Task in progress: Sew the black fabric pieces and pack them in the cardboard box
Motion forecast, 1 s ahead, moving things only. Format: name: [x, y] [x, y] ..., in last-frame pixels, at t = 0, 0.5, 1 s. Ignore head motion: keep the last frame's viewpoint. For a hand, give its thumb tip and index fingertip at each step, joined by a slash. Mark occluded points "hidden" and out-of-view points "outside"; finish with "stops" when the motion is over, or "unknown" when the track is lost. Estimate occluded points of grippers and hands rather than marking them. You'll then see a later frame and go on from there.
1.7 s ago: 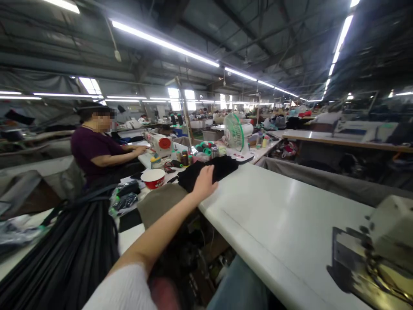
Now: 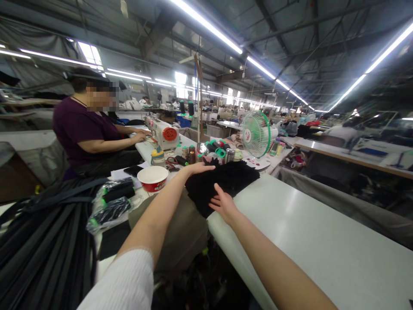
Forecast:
bundle of black fabric pieces with jagged edges: [209, 187] [226, 177] [304, 260]
left hand: [215, 168]/[209, 168] [238, 179]/[241, 150] [304, 248]/[302, 230]
right hand: [216, 184]/[216, 190] [235, 179]/[242, 180] [305, 255]/[319, 250]

